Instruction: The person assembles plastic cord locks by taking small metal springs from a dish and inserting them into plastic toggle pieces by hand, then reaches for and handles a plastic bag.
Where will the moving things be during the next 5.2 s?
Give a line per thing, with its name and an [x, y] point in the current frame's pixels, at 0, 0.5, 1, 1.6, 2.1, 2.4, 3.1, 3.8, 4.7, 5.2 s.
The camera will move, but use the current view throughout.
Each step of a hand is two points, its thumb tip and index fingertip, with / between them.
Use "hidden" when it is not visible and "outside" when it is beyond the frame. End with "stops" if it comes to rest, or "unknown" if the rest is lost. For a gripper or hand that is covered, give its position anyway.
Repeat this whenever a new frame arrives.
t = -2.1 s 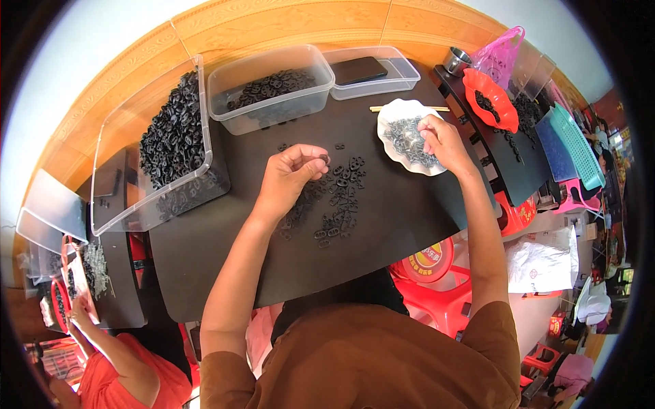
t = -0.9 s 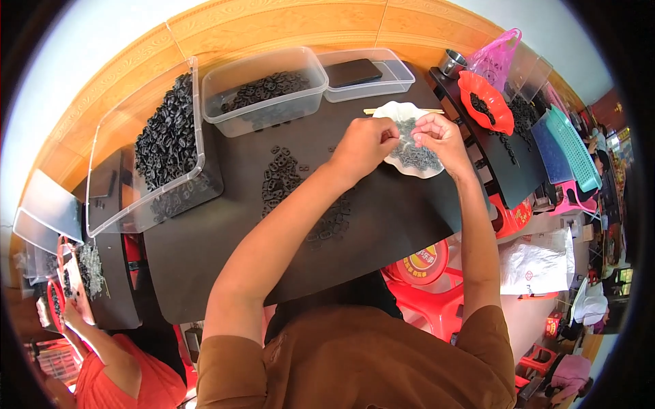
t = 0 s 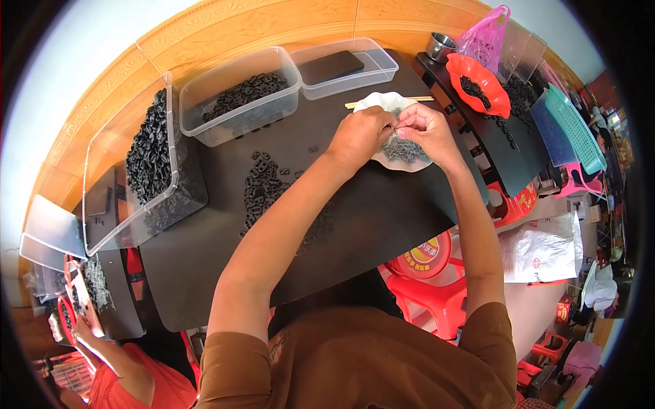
black plastic cord lock plunger: hidden hidden hidden hidden hidden hidden hidden hidden [331, 162] [295, 172]
small metal spring: hidden hidden hidden hidden hidden hidden hidden hidden [376, 172] [306, 157]
left hand: [391, 130]/[392, 126] [389, 132]/[390, 127] [392, 127]/[391, 128] [393, 127]/[392, 127] [393, 123]/[394, 127] [393, 127]/[394, 130] [398, 125]/[398, 129] [380, 131]/[381, 128] [325, 167]/[327, 154] [292, 174]/[292, 166]
right hand: [399, 132]/[400, 123] [401, 132]/[400, 125] [399, 124]/[398, 128] [401, 122]/[397, 129] [398, 126]/[398, 125] [400, 127]/[400, 127] [401, 122]/[403, 122] [433, 213]/[434, 197] [385, 183]/[378, 179] [311, 152]/[311, 153]

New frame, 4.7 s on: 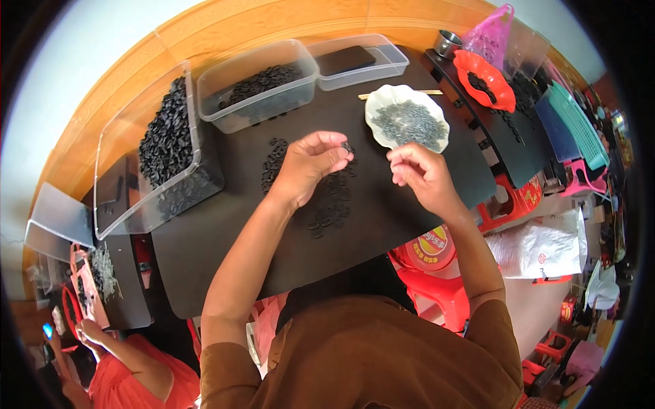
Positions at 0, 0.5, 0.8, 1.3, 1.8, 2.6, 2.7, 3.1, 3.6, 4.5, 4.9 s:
black plastic cord lock plunger: [347, 147] [312, 156] [316, 155] [315, 155] [318, 159] [312, 147] [314, 147] [340, 126] [333, 134] [300, 157] [305, 157]
small metal spring: [390, 156] [324, 141] [316, 152] [316, 151] hidden hidden hidden hidden hidden hidden hidden
left hand: [342, 151]/[343, 140] [310, 158]/[309, 150] [312, 158]/[314, 151] [312, 157]/[310, 149] [317, 161]/[315, 156] [306, 153]/[304, 146] [307, 152]/[306, 145] [333, 175]/[336, 167] [319, 178]/[325, 169] [292, 157]/[296, 148] [286, 158]/[288, 148]
right hand: [398, 167]/[392, 163] [328, 137]/[328, 137] [320, 152]/[320, 150] [322, 150]/[321, 147] [325, 157]/[328, 154] [317, 154]/[318, 146] [319, 151]/[321, 146] [344, 126]/[345, 124] [338, 135]/[335, 131] [304, 158]/[301, 153] [310, 159]/[308, 154]

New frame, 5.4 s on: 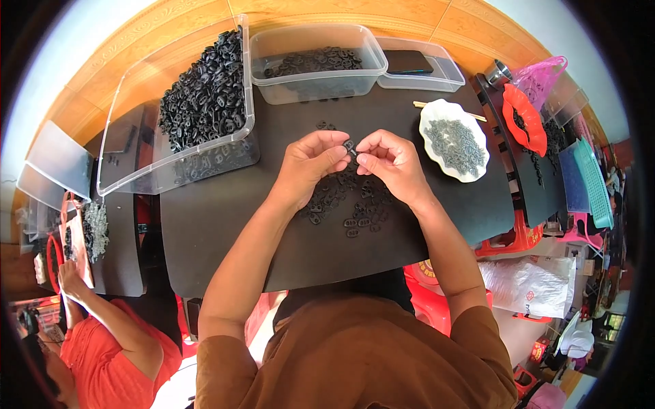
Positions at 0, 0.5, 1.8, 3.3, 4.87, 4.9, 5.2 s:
black plastic cord lock plunger: [354, 154] [356, 155] [360, 152] [368, 155] hidden hidden hidden
black oval cord lock housing: [348, 146] [350, 147] [356, 151] [364, 155] hidden hidden hidden
left hand: [341, 148]/[344, 139] [343, 149]/[346, 140] [355, 161]/[356, 148] [359, 162]/[365, 148] [306, 189]/[307, 176] [302, 188]/[302, 174] [297, 197]/[298, 182]
right hand: [360, 158]/[360, 154] [360, 158]/[362, 153] [363, 158]/[359, 143] [369, 161]/[374, 154] [456, 134]/[459, 132] [456, 134]/[459, 132] [460, 133]/[457, 127]

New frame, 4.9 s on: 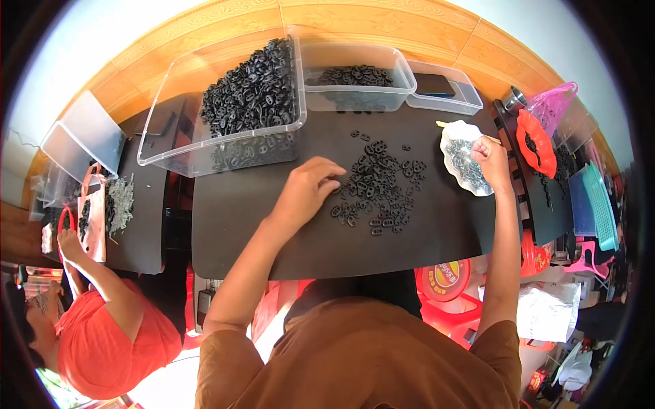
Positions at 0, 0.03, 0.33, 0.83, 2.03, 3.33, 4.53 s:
small metal spring: hidden hidden [473, 149] [399, 164] [392, 166] [373, 163] hidden
left hand: [339, 188]/[341, 177] [336, 186]/[337, 174] [329, 194]/[332, 181] [365, 180]/[366, 162] [388, 166]/[388, 170] [364, 185]/[361, 183] [367, 155]/[372, 158]
right hand: [474, 154]/[477, 152] [474, 155]/[477, 153] [478, 154]/[475, 147] [406, 164]/[405, 162] [396, 167]/[398, 169] [379, 167]/[382, 167] [381, 164]/[378, 157]

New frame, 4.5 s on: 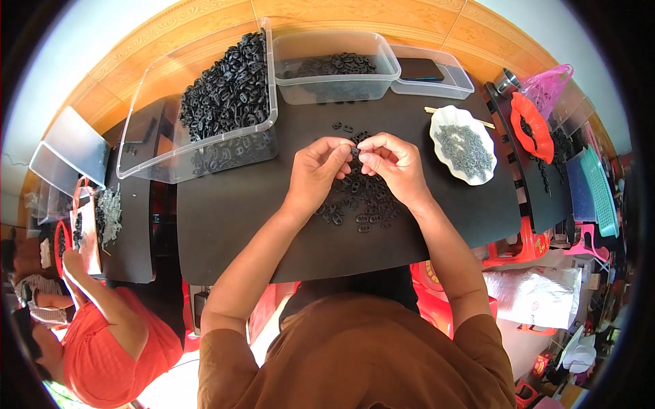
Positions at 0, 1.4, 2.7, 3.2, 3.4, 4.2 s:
black plastic cord lock plunger: [355, 151] [353, 157] [357, 164] [355, 161] [355, 160] [381, 146]
left hand: [348, 149]/[354, 151] [350, 161]/[347, 153] [354, 169]/[350, 161] [357, 174]/[352, 171] [356, 165]/[353, 161] [315, 147]/[322, 136]
right hand: [363, 157]/[360, 150] [360, 161]/[360, 159] [364, 164]/[365, 161] [364, 169]/[364, 166] [363, 165]/[360, 156] [378, 152]/[378, 141]

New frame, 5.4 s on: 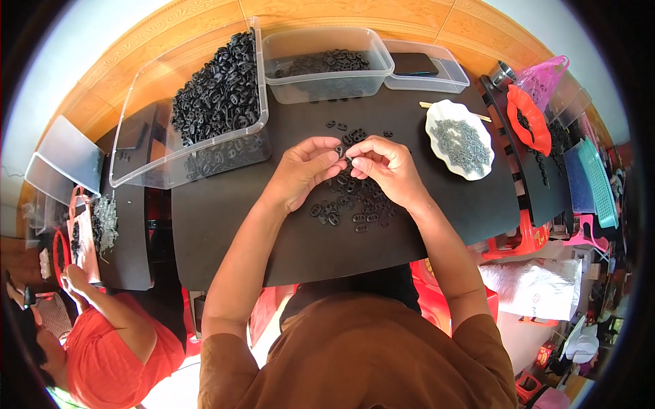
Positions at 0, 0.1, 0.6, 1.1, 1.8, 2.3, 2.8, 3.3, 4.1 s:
black plastic cord lock plunger: [348, 157] [349, 157] [351, 160] [353, 164] [357, 160] [355, 155] [356, 154] [357, 155] [360, 164]
black oval cord lock housing: [340, 151] [342, 151] [345, 154] [348, 161] [353, 159] [351, 155] [352, 154] [353, 155] [356, 164]
left hand: [332, 153]/[338, 144] [332, 154]/[338, 144] [336, 156]/[342, 147] [342, 161]/[346, 153] [347, 162]/[350, 155] [349, 161]/[351, 150] [349, 163]/[349, 148] [349, 166]/[351, 148] [353, 171]/[357, 154]
right hand: [356, 162]/[351, 155] [356, 161]/[352, 156] [356, 163]/[355, 159] [356, 168]/[361, 164] [359, 165]/[355, 152] [360, 158]/[356, 150] [359, 159]/[355, 146] [359, 164]/[356, 148] [360, 170]/[366, 159]

